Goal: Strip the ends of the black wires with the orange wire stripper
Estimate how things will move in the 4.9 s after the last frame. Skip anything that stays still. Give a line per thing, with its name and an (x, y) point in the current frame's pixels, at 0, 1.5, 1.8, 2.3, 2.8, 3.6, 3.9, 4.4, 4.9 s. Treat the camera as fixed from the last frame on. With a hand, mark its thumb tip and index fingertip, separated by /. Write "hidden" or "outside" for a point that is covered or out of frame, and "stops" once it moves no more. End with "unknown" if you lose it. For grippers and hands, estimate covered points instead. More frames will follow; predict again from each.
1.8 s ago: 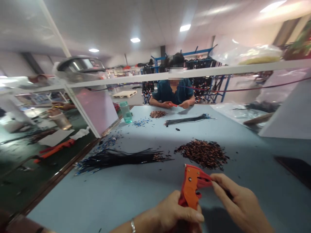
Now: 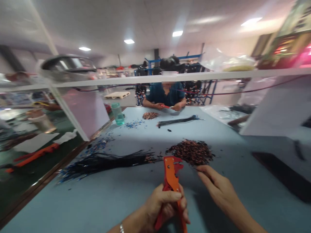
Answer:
orange and red wire stripper: (171, 181) (187, 201) (187, 201) (188, 202) (187, 202) (186, 203) (185, 201) (185, 197) (163, 169)
short black wire: (197, 168) hidden hidden hidden hidden hidden hidden hidden (196, 181)
left hand: (181, 196)/(183, 195) (182, 201)/(184, 193) (179, 197)/(182, 187) (179, 197)/(182, 188) (178, 197)/(182, 192) (178, 195)/(181, 198) (179, 196)/(179, 199) (182, 196)/(178, 201) (176, 184)/(174, 180)
right hand: (200, 172)/(196, 174) (192, 185)/(195, 191) (188, 193)/(194, 196) (189, 195)/(194, 198) (189, 195)/(196, 201) (189, 198)/(193, 203) (189, 203)/(194, 204) (186, 196)/(193, 204) (191, 181)/(189, 184)

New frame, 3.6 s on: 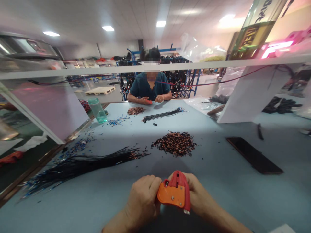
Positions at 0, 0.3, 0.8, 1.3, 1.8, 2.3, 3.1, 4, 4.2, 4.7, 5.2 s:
orange and red wire stripper: (168, 194) (168, 192) (167, 189) (145, 166) (150, 171) (143, 165) (145, 167) (160, 180) stops
short black wire: hidden hidden hidden (177, 172) (175, 171) (177, 165) (178, 173) (183, 168) (183, 168) (184, 168) (183, 170)
left hand: (160, 188)/(163, 190) (162, 189)/(162, 192) (164, 189)/(161, 194) (157, 179)/(156, 175) (154, 181)/(162, 178) (147, 170)/(153, 167) (150, 173)/(157, 171) (165, 206)/(171, 198) (164, 206)/(170, 198) (166, 207)/(169, 200) (169, 210)/(167, 205)
right hand: (170, 190)/(174, 193) (170, 194)/(174, 194) (166, 189)/(173, 194) (172, 173)/(170, 176) (179, 168)/(175, 174) (182, 163)/(176, 165) (183, 171)/(179, 172) (181, 168)/(176, 169) (181, 167)/(176, 171) (182, 167)/(178, 171) (181, 169)/(177, 174)

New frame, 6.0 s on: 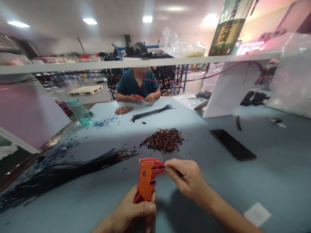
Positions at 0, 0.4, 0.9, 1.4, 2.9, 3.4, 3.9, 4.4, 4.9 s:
orange and red wire stripper: (146, 184) (146, 185) (144, 182) (146, 181) (141, 175) (132, 170) (141, 175) (136, 179) (153, 191)
short black wire: (170, 168) (167, 168) (166, 168) (167, 166) (164, 161) (167, 163) (168, 158) (167, 159) (161, 167)
left hand: (158, 208)/(151, 207) (158, 207)/(152, 209) (155, 203)/(146, 207) (157, 204)/(149, 202) (147, 195)/(151, 188) (139, 179)/(145, 175) (148, 196)/(152, 188) (148, 191)/(148, 184) (148, 189)/(151, 181)
right hand: (167, 167)/(164, 173) (168, 169)/(164, 176) (168, 169)/(163, 175) (168, 166)/(163, 171) (169, 159)/(163, 163) (173, 162)/(171, 167) (170, 158)/(166, 161) (170, 159)/(170, 164) (163, 166)/(166, 173)

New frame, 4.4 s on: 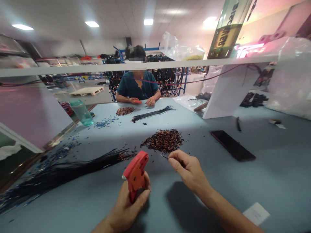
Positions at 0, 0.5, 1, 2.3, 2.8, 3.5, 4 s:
orange and red wire stripper: (137, 178) (154, 190) (152, 189) (157, 198) (155, 197) stops
short black wire: (168, 159) (162, 166) (165, 166) hidden hidden hidden hidden
right hand: (170, 159)/(170, 164) (164, 166)/(166, 172) (163, 168)/(166, 175) (161, 188)/(162, 191) (160, 188)/(159, 195) (159, 189)/(161, 196) (159, 188)/(162, 197)

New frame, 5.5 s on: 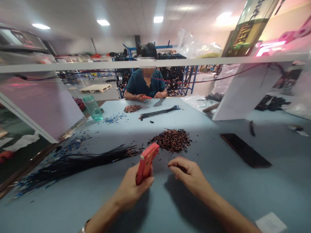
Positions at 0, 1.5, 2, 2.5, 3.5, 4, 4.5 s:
orange and red wire stripper: (145, 167) (126, 157) (126, 159) (136, 162) (153, 178) stops
short black wire: (175, 166) (162, 175) (163, 166) (164, 157) (178, 164) (177, 166) (177, 167)
left hand: (155, 178)/(152, 178) (130, 157)/(137, 154) (132, 159)/(138, 157) (139, 166)/(148, 165) (156, 203)/(165, 193) (156, 205)/(166, 195) (160, 208)/(164, 200)
right hand: (171, 167)/(168, 169) (165, 174)/(163, 180) (172, 153)/(169, 155) (167, 156)/(165, 159) (178, 164)/(173, 168) (177, 166)/(171, 169) (177, 166)/(171, 169)

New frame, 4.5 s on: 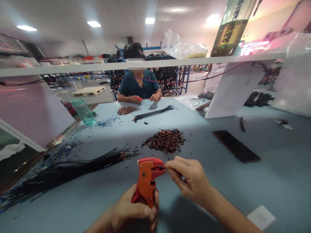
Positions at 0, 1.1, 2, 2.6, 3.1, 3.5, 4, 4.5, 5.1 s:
orange and red wire stripper: (146, 184) (147, 185) (134, 170) (142, 177) (140, 181) (157, 193) stops
short black wire: (169, 169) (168, 168) (169, 160) (168, 162) (162, 168) (157, 174) hidden hidden hidden
left hand: (153, 213)/(157, 204) (158, 209)/(151, 209) (146, 184)/(142, 189) (151, 201)/(153, 193) (149, 187)/(147, 184) (148, 191)/(152, 183) (148, 191)/(152, 184) (147, 191)/(152, 185) (149, 191)/(155, 185)
right hand: (170, 168)/(163, 171) (170, 170)/(167, 176) (172, 162)/(169, 166) (170, 162)/(167, 167) (164, 168)/(162, 172) (165, 183)/(162, 181) (162, 186)/(163, 189) (161, 186)/(161, 190) (161, 190)/(161, 191)

